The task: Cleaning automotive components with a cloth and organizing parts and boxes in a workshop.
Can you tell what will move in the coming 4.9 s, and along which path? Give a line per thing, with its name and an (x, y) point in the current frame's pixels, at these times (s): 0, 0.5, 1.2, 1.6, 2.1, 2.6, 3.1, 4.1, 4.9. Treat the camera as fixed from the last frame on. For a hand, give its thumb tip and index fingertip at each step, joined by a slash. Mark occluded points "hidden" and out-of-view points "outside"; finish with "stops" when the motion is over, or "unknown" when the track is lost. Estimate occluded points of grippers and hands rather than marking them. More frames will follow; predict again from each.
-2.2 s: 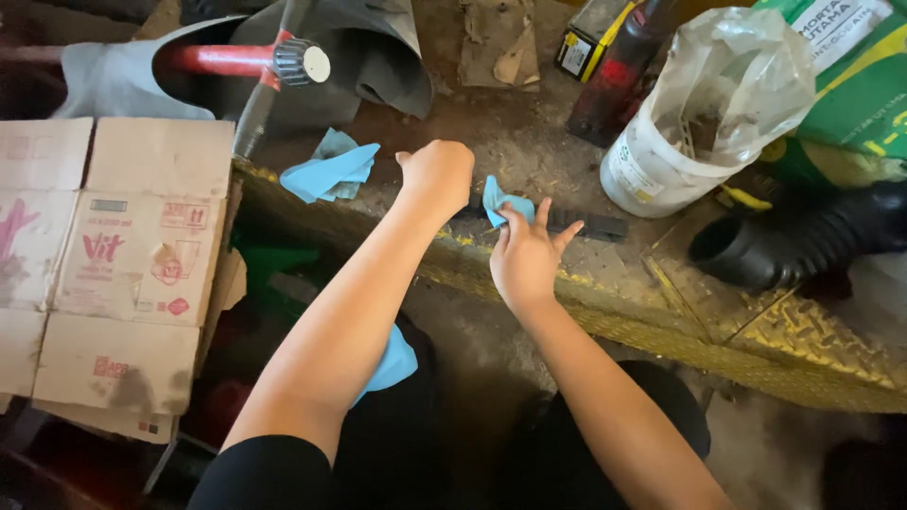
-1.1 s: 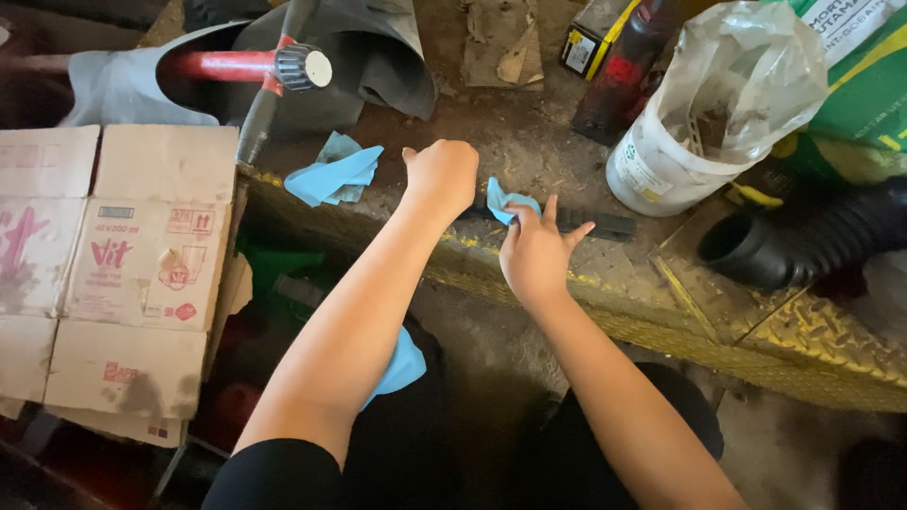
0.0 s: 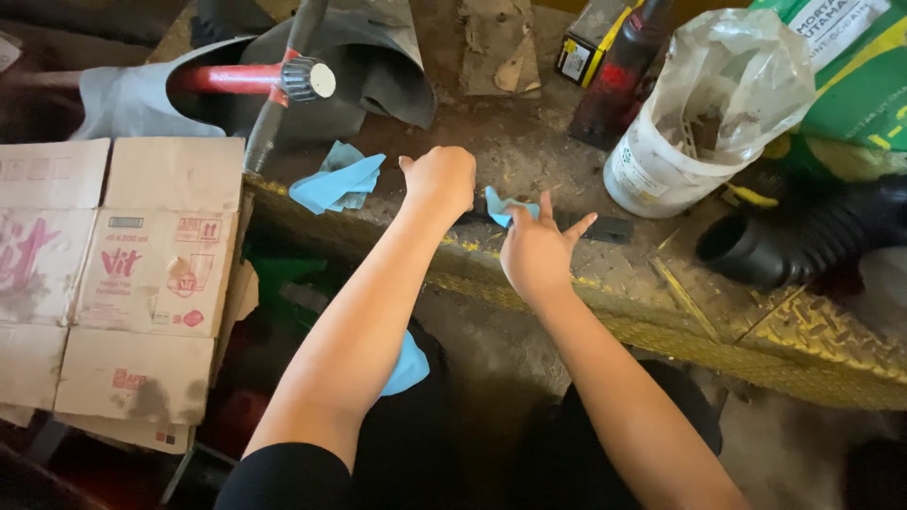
small grease-stained blue cloth: (506, 208) (506, 239) (500, 208) (494, 207) (486, 206) (495, 202) (486, 200) (498, 196) (486, 201)
left hand: (455, 197)/(460, 191) (461, 204)/(464, 189) (455, 195)/(452, 172) (455, 200)/(456, 183) stops
right hand: (519, 230)/(509, 213) (523, 237)/(523, 227) (508, 221)/(503, 202) (498, 230)/(494, 209) (501, 223)/(493, 207) (499, 225)/(491, 210) (496, 221)/(495, 207) (512, 197)/(509, 190) (492, 211)/(499, 198)

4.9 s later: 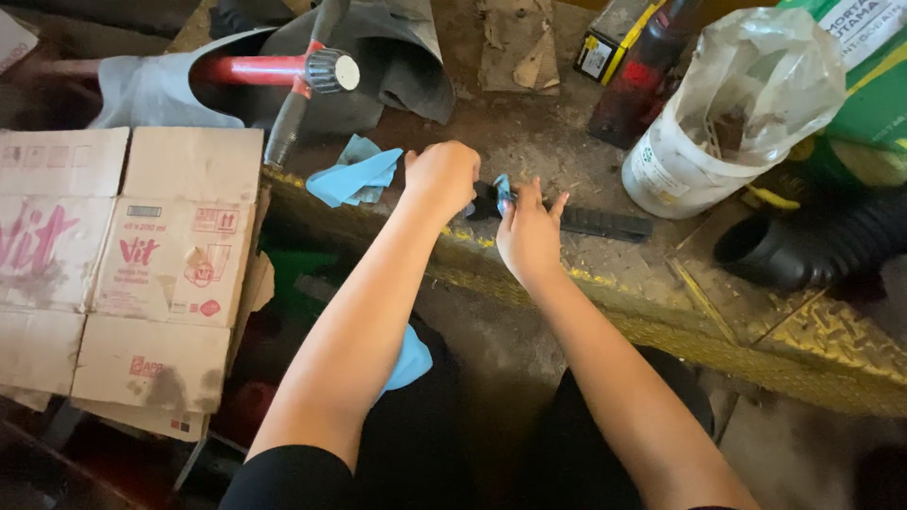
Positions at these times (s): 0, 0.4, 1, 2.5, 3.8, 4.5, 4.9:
small grease-stained blue cloth: (503, 194) (508, 209) (542, 207) (547, 221) (493, 193) (477, 185) (488, 188)
left hand: (467, 194)/(471, 180) (466, 191)/(469, 180) (490, 171)/(499, 148) (517, 220)/(506, 208) (487, 202)/(486, 179) (477, 188)/(466, 175) (484, 193)/(468, 174)
right hand: (509, 205)/(516, 192) (524, 216)/(526, 204) (575, 191)/(561, 189) (583, 202)/(573, 200) (533, 205)/(526, 194) (550, 193)/(542, 182) (550, 196)/(543, 185)

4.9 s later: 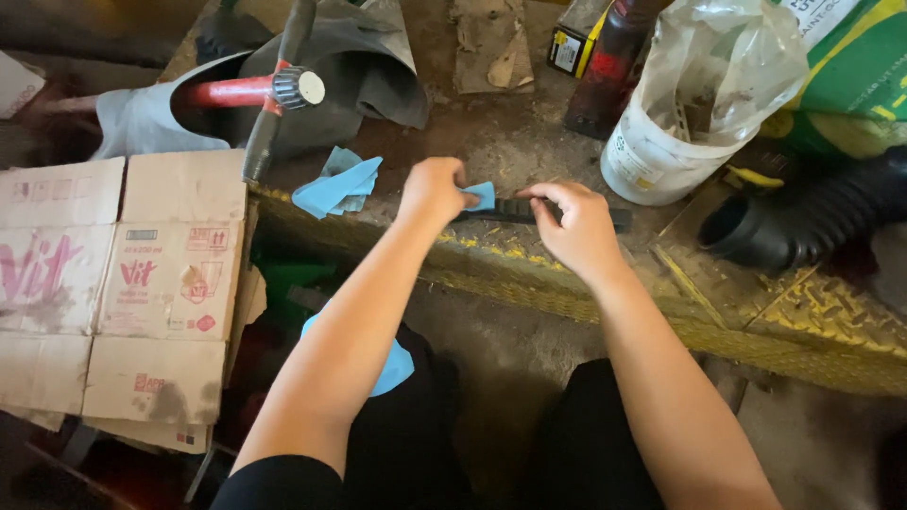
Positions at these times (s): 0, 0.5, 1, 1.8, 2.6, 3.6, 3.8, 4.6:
small grease-stained blue cloth: (478, 197) (473, 188) (470, 192) (474, 176) (460, 189) (441, 193) stops
left hand: (474, 202)/(457, 184) (475, 205)/(453, 184) (473, 198)/(460, 187) (481, 183)/(465, 167) (456, 185)/(457, 188) (438, 194)/(437, 184) (433, 190)/(448, 170) (434, 171)/(437, 178)
right hand: (534, 202)/(526, 191) (535, 205)/(527, 193) (568, 206)/(561, 192) (657, 325)/(649, 299) (677, 345)/(670, 319) (666, 354)/(658, 327) (646, 357)/(634, 330) (640, 354)/(632, 330)

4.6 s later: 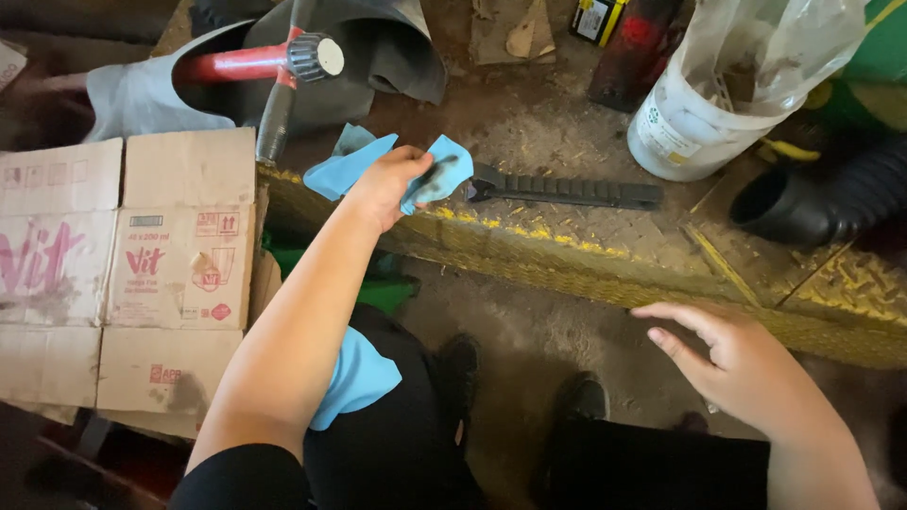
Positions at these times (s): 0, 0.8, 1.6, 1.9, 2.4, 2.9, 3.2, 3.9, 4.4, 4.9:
small grease-stained blue cloth: (438, 173) (459, 186) (468, 182) (470, 186) (475, 182) (459, 190) (418, 183) (437, 178) (458, 179) (403, 164)
left hand: (429, 155)/(433, 162) (461, 167)/(454, 171) (463, 170)/(455, 167) (464, 171)/(458, 168) (465, 176)/(457, 172) (455, 171)/(448, 167) (416, 162)/(419, 163) (441, 167)/(441, 174) (450, 161)/(458, 164) (405, 146)/(408, 148)

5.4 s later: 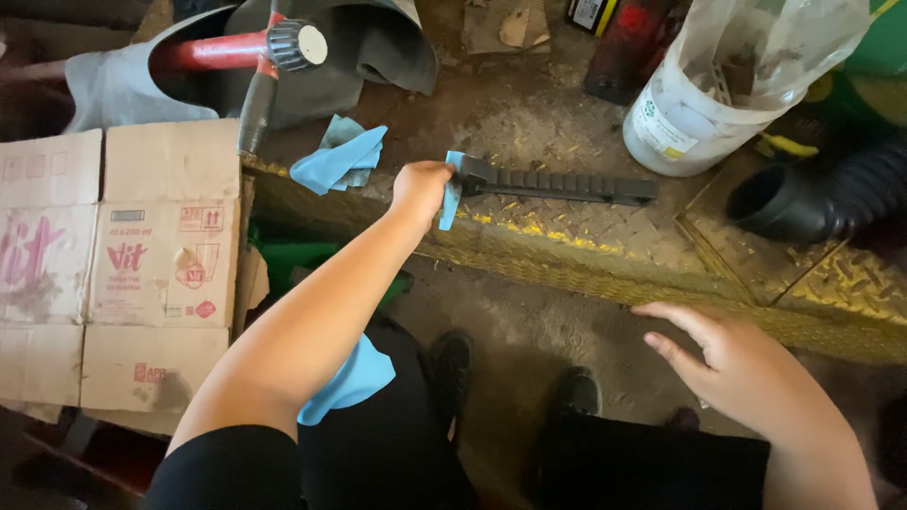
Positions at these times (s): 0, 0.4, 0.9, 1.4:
small grease-stained blue cloth: (451, 190) (455, 193) (436, 161) (562, 246)
left hand: (451, 168)/(452, 172) (445, 170)/(449, 170) (424, 133)/(433, 136) (562, 219)/(571, 222)
right hand: (644, 347)/(638, 309) (647, 346)/(639, 310) (640, 340)/(644, 308) (621, 242)/(594, 236)

